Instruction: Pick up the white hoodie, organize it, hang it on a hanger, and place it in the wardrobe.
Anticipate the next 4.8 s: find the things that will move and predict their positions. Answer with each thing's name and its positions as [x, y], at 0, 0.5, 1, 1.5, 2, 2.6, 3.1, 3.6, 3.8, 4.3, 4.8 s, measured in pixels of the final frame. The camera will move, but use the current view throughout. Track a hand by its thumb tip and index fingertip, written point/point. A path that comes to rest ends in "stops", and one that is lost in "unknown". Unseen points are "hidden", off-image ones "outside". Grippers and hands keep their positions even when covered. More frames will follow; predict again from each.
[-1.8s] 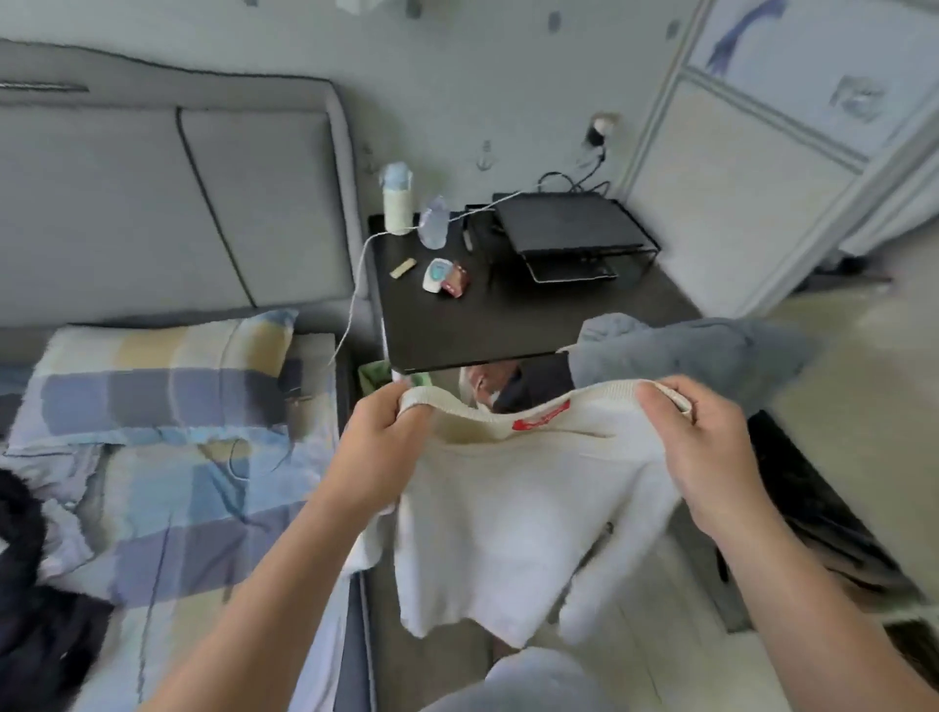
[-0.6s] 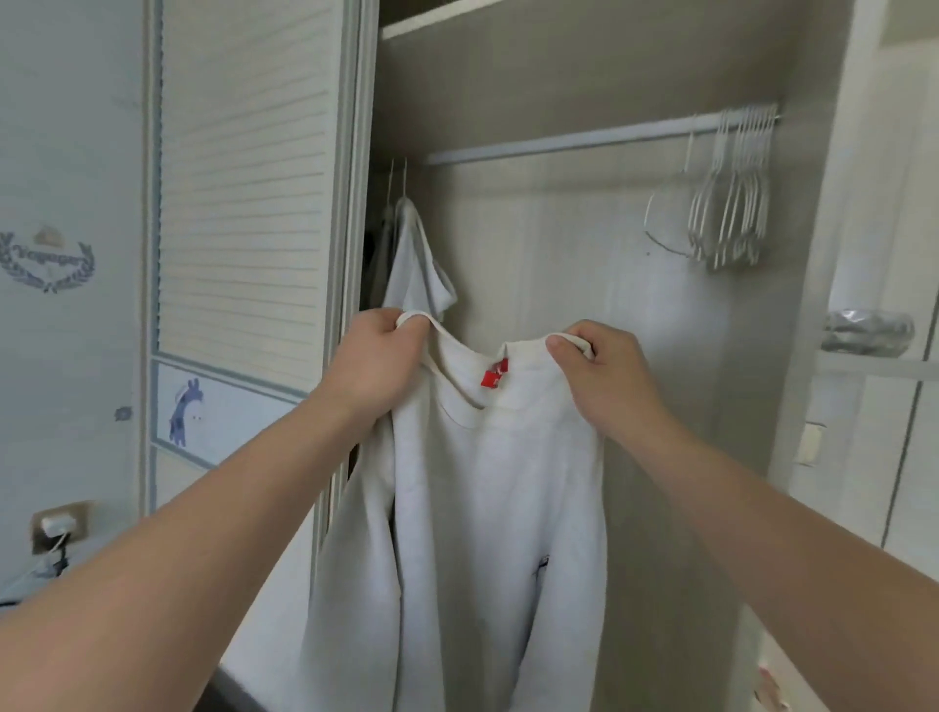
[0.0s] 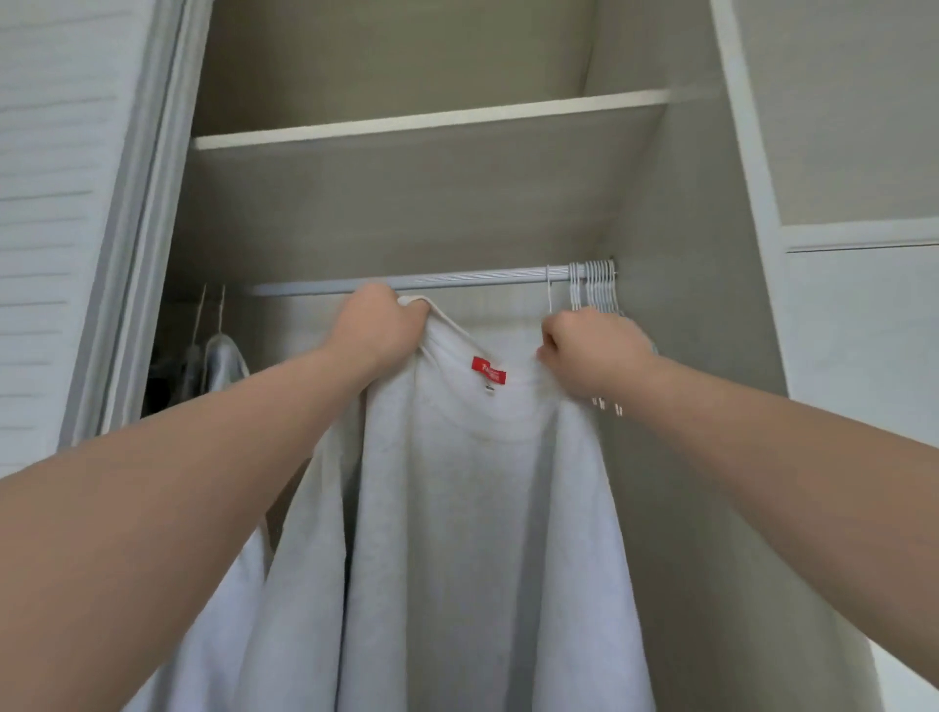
white sweatshirt with red label: [462, 529] [396, 501] [361, 514] [322, 520] [158, 624] hidden hidden hidden hidden hidden hidden
white wire hanger: [550, 308] [550, 308] [543, 346] [517, 305] [553, 263] [416, 631] hidden hidden hidden hidden hidden
left hand: [414, 295]/[396, 325] [435, 314]/[409, 336] [395, 340]/[370, 361] [347, 279]/[327, 305] [241, 38]/[216, 98] unknown
right hand: [545, 341]/[555, 348] [516, 333]/[554, 315] [557, 348]/[560, 342] [555, 306]/[541, 320] [611, 329]/[611, 328] [448, 345]/[440, 388] unknown

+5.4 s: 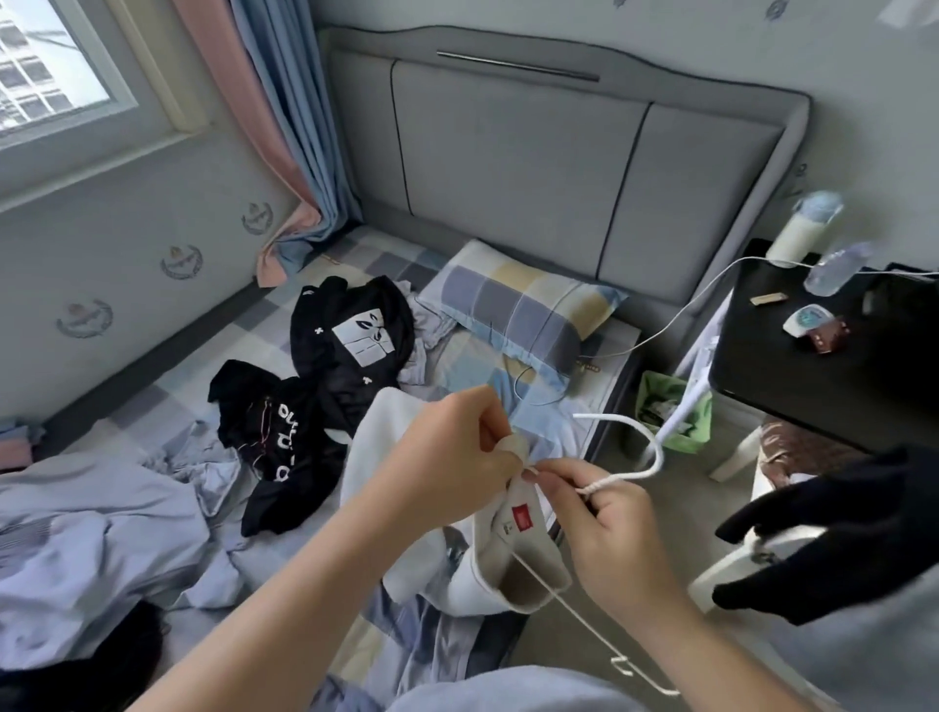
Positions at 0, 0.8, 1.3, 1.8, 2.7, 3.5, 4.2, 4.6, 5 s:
white sweatshirt with red label: [448, 543] [492, 525] [469, 529] [470, 519] [457, 515] [561, 514] [577, 534] [552, 531] [558, 559]
white wire hanger: [565, 521] [625, 473] [556, 390] [541, 355] [445, 412] [622, 391] [648, 381] [637, 405] [592, 418]
left hand: [516, 438]/[501, 442] [516, 417]/[497, 420] [485, 386]/[467, 419] [464, 372]/[440, 418] [384, 423]/[343, 460] [414, 370]/[390, 401] [411, 419]/[417, 368] [337, 369]/[373, 350] [449, 406]/[466, 412]
right hand: [540, 470]/[519, 472] [659, 410]/[636, 446] [643, 416]/[639, 391] [526, 461]/[518, 459] [644, 435]/[637, 441] [614, 379]/[614, 369] [656, 325]/[642, 372] [655, 382]/[631, 410] [590, 385]/[578, 417]

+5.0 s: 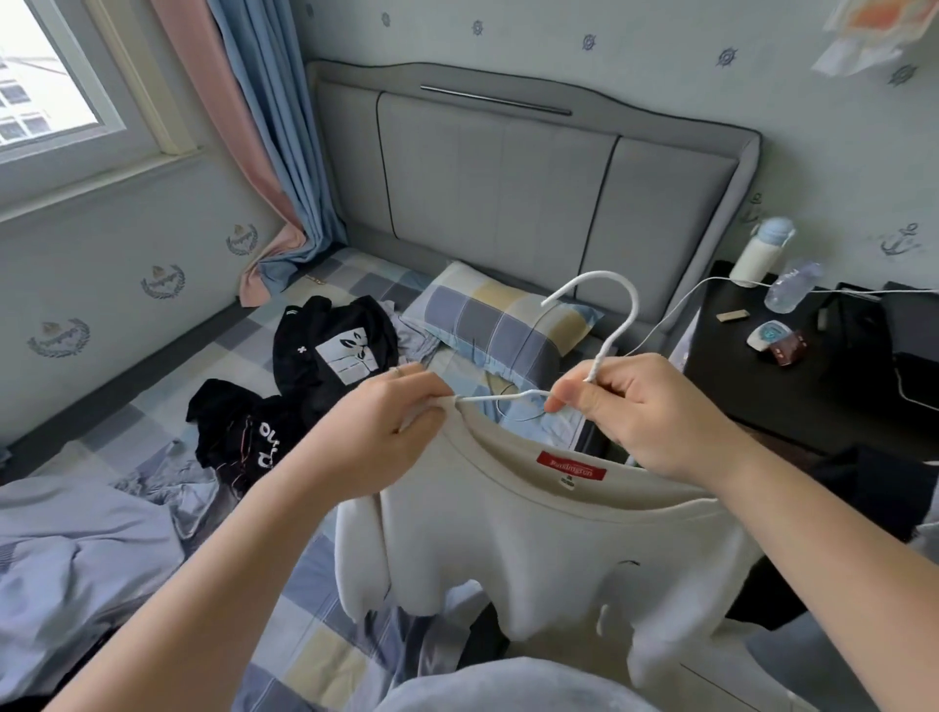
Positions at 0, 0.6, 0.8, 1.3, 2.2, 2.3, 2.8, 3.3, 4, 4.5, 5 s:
white sweatshirt with red label: [536, 543] [523, 516] [534, 513] [789, 590] outside outside outside outside hidden hidden hidden
white wire hanger: [565, 411] [566, 369] [589, 368] outside hidden hidden hidden hidden hidden hidden hidden
left hand: [433, 405]/[449, 411] [441, 369]/[441, 360] [474, 374]/[476, 371] [806, 438]/[827, 438] outside outside unknown
right hand: [562, 379]/[551, 409] [709, 510]/[700, 502] [773, 484]/[795, 488] outside unknown

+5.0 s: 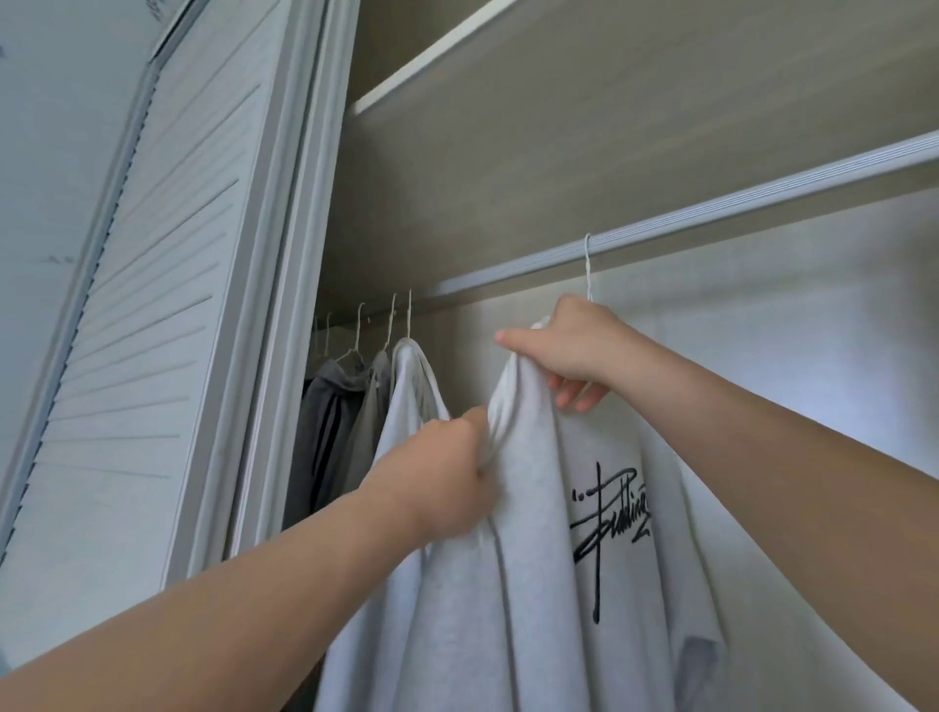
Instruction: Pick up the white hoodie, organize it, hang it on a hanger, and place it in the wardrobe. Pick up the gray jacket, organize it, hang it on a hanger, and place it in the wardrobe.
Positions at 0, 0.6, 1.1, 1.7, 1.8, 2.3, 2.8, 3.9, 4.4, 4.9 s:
white sweatshirt with red label: [550, 551] [493, 562] [391, 576] [393, 611] [410, 665] [410, 665] hidden hidden hidden hidden
white wire hanger: [588, 294] [496, 325] [408, 342] [410, 343] [410, 343] [410, 343] hidden hidden hidden hidden
left hand: [476, 465]/[473, 460] [389, 491]/[396, 481] [360, 490]/[373, 467] [372, 506]/[382, 485] [389, 514]/[380, 499] unknown
right hand: [496, 335]/[547, 353] [443, 363]/[456, 386] [415, 374]/[414, 391] [408, 402]/[412, 380] [399, 417]/[402, 380] unknown

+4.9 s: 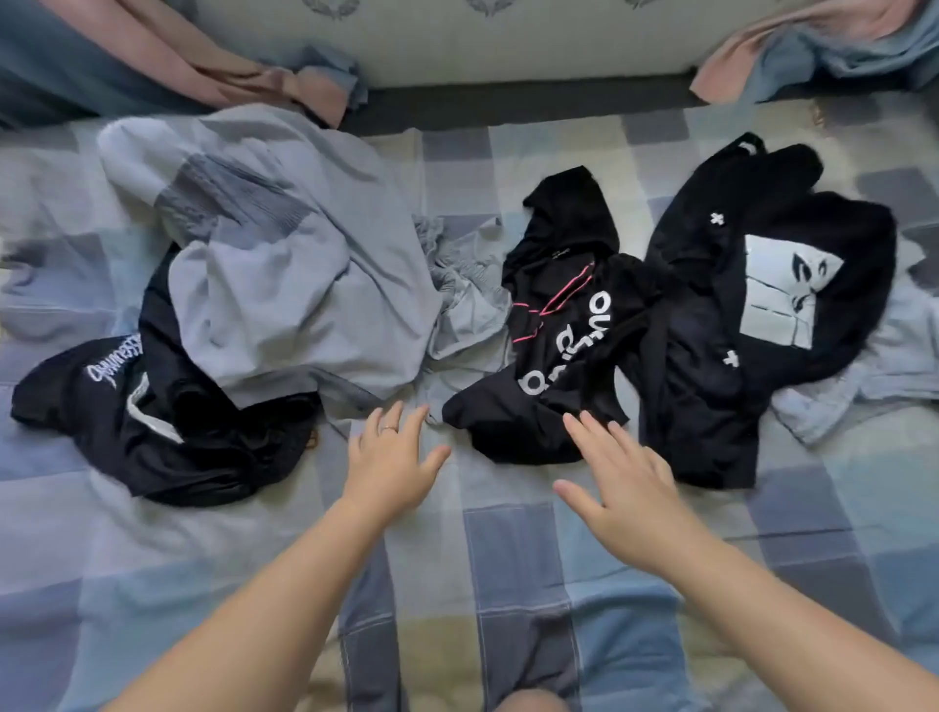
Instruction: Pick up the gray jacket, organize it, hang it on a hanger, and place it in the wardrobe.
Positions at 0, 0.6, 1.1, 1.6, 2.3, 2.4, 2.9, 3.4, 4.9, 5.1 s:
gray jacket with ribbed patches: [293, 257] [293, 257] [317, 360] [468, 495] [655, 616] [628, 603] [547, 547] [575, 589] hidden hidden
left hand: [443, 443]/[422, 402] [285, 371]/[274, 333] [429, 524]/[414, 536] [626, 708]/[626, 704] outside outside/[662, 690] [477, 511]/[443, 463] [494, 556]/[496, 542] unknown
right hand: [557, 476]/[566, 410] [358, 408]/[356, 340] [401, 415]/[405, 417] [615, 553]/[629, 568] [810, 711]/[814, 669] [765, 673]/[764, 627] [511, 498]/[487, 441] [553, 520]/[554, 520] unknown

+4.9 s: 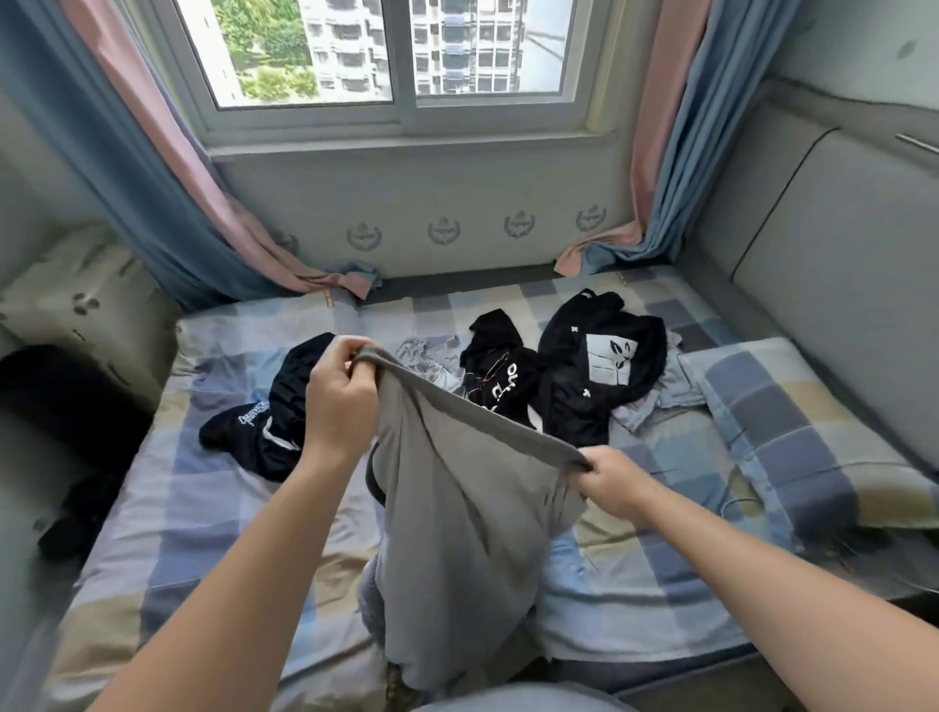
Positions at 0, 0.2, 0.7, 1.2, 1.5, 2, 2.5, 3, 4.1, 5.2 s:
gray jacket with ribbed patches: [462, 521] [452, 548] [432, 544] [409, 492] [423, 498] [474, 458] [471, 423] [466, 423] [454, 482] [485, 486]
left hand: [364, 356]/[384, 353] [418, 435]/[429, 418] [436, 425]/[441, 431] [384, 346]/[398, 339] [339, 362]/[358, 368] [509, 373]/[473, 353] [490, 392]/[458, 386] [379, 349]/[388, 361] [422, 399]/[417, 386] [399, 420]/[414, 407]
right hand: [569, 480]/[573, 493] [530, 434]/[552, 442] [479, 443]/[499, 430] [479, 465]/[479, 457] [495, 407]/[517, 425] [466, 213]/[472, 256] [508, 173]/[485, 199] [566, 245]/[547, 254] [505, 397]/[496, 400] [612, 368]/[604, 368]

